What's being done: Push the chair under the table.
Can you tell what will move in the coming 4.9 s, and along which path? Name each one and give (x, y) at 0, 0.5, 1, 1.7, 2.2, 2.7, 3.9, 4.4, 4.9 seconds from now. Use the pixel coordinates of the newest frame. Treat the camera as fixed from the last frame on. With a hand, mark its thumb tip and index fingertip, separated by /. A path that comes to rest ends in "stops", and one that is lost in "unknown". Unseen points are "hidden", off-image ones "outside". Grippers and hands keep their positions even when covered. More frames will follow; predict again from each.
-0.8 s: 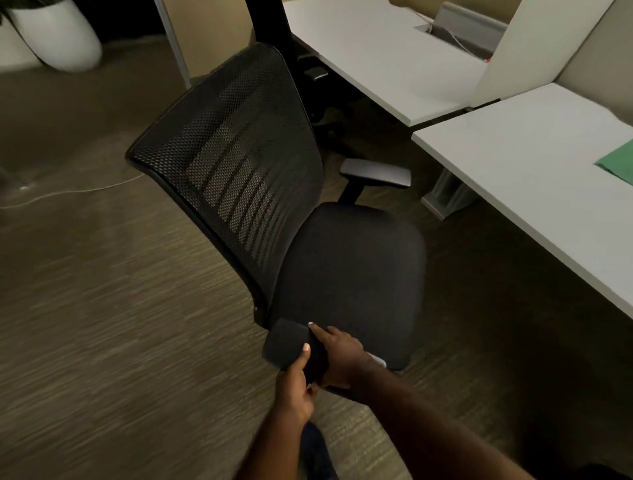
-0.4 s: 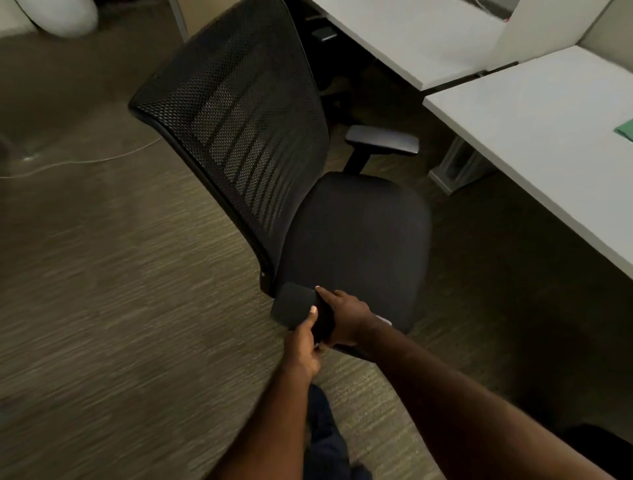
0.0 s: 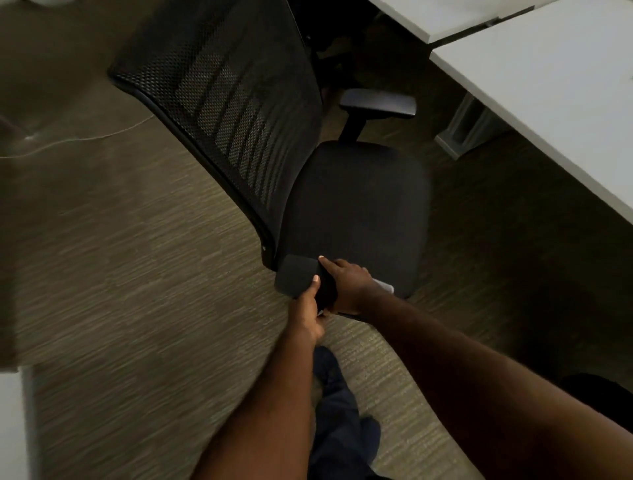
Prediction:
black mesh-back office chair: (295, 178) (282, 191) (280, 191) (281, 189) (282, 191) (282, 190) hidden hidden hidden
left hand: (321, 277)/(324, 281) (313, 294)/(313, 297) (316, 296)/(317, 300) (317, 301)/(316, 304) stops
right hand: (324, 313)/(322, 254) (320, 325)/(314, 268) (324, 326)/(315, 268) (324, 326)/(314, 269) (322, 328)/(315, 269) (317, 320)/(313, 269) unknown

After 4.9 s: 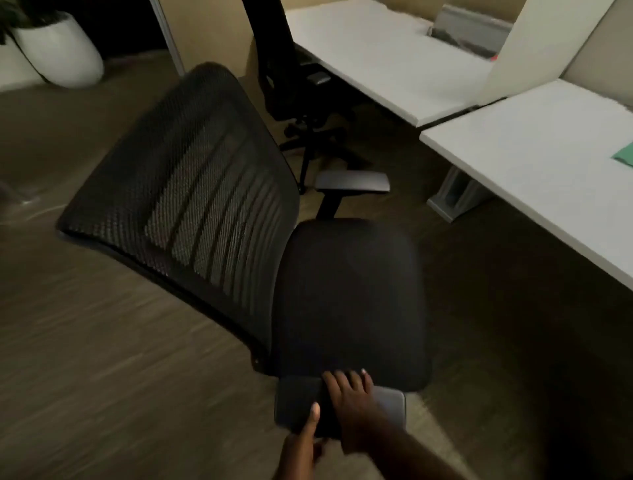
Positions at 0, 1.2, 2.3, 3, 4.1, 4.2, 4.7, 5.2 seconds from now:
black mesh-back office chair: hidden hidden (210, 241) (219, 223) (423, 322) (465, 330) outside outside

